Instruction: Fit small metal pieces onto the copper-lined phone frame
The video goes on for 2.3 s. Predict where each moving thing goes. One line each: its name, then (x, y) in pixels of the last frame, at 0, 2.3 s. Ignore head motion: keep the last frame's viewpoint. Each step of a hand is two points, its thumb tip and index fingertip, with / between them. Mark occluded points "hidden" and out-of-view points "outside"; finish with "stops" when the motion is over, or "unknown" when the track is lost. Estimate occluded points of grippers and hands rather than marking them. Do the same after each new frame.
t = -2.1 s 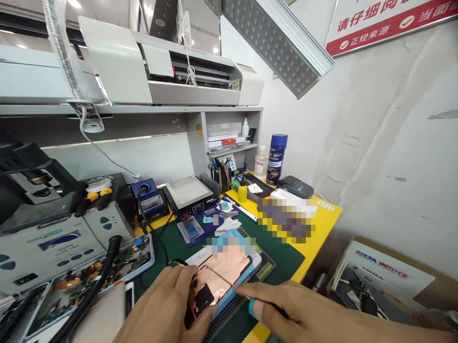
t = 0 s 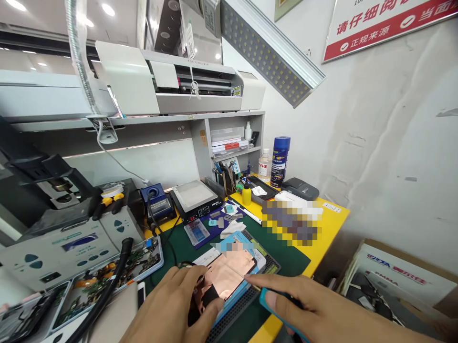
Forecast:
teal-handled utility knife: (272, 302) (291, 318)
left hand: (211, 295)/(210, 283) (205, 261)/(206, 279)
right hand: (264, 293)/(251, 276) (286, 298)/(263, 285)

